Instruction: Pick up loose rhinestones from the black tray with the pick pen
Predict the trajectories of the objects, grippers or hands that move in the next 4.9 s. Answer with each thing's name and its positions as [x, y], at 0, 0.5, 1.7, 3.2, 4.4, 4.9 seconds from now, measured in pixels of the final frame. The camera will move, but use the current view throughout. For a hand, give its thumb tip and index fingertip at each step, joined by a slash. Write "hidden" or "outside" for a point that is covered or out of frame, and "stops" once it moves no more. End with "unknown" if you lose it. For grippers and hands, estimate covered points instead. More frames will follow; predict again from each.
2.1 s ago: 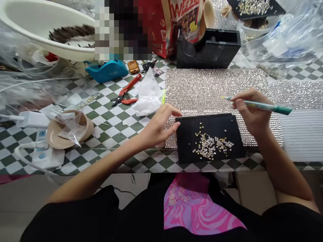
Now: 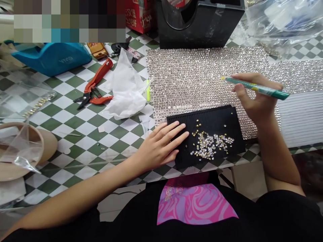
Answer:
green pick pen with yellow tip: [255, 87] [267, 139] [251, 118] [245, 147] [235, 134] [226, 114]
left hand: [175, 147]/[188, 134] [178, 151]/[187, 134] stops
right hand: [236, 87]/[232, 76] [244, 130]/[241, 124] [231, 115]/[226, 109] [224, 142]/[216, 135] [216, 135]/[207, 130] [205, 117]/[198, 113]

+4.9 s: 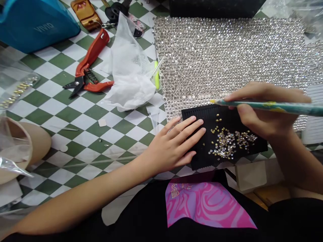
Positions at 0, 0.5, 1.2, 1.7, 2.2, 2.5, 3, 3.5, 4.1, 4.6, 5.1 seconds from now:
green pick pen with yellow tip: [270, 106] [236, 98] [276, 155] [274, 116] [231, 89] [268, 95] [275, 151] [273, 125] [242, 96] [245, 95] [270, 152]
right hand: [234, 109]/[226, 104] [208, 99]/[201, 98] [242, 146]/[235, 143] [241, 115]/[234, 112] [200, 95]/[194, 95] [235, 100]/[226, 96] [245, 144]/[239, 143] [246, 125]/[242, 117] [212, 100]/[204, 96] [213, 98]/[206, 94] [242, 144]/[235, 144]

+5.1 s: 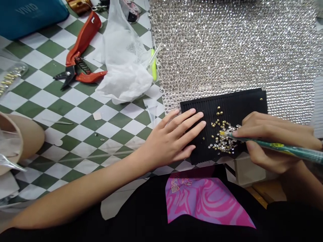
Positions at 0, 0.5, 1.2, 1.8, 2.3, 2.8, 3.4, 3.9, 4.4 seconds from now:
green pick pen with yellow tip: [275, 146] [276, 127] [259, 97] [250, 98] [275, 110] [277, 148] [278, 143] [261, 90] [261, 90]
right hand: [244, 138]/[236, 137] [246, 119]/[239, 115] [226, 98]/[220, 89] [222, 97]/[214, 88] [241, 110]/[235, 102] [246, 140]/[239, 135] [254, 135]/[246, 132] [227, 92]/[219, 89] [228, 92]/[222, 90]

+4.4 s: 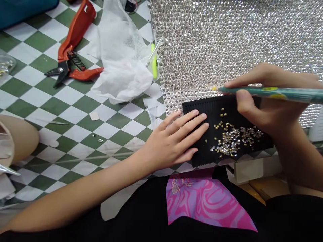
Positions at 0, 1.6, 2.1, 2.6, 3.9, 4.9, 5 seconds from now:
green pick pen with yellow tip: [272, 93] hidden [267, 86] hidden [281, 140] [281, 143] [281, 132]

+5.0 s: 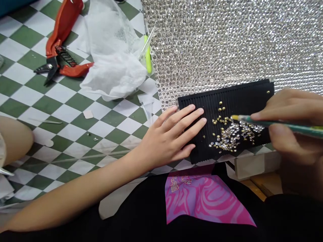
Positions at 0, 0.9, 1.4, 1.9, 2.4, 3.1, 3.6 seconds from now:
green pick pen with yellow tip: [283, 126] [270, 88] [282, 145] [284, 139] [281, 83] [283, 112] hidden
right hand: [262, 119]/[248, 117] [239, 89]/[232, 79] [261, 136]/[250, 132] [262, 132]/[259, 119] [256, 86]/[248, 77] [265, 110]/[258, 101] unknown

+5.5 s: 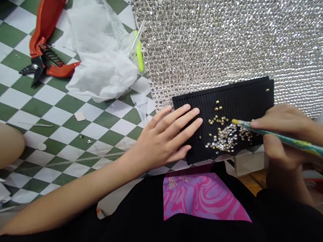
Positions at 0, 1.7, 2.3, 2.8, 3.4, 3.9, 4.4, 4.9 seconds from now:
green pick pen with yellow tip: hidden [286, 141] [299, 114] [301, 94] [293, 93] [291, 91] [309, 88] [300, 85]
left hand: [189, 144]/[201, 121] [189, 144]/[201, 122] [188, 143]/[201, 121] [184, 140]/[200, 121] [185, 140]/[200, 121] [186, 141]/[201, 121] [188, 143]/[200, 122] [188, 142]/[200, 122]

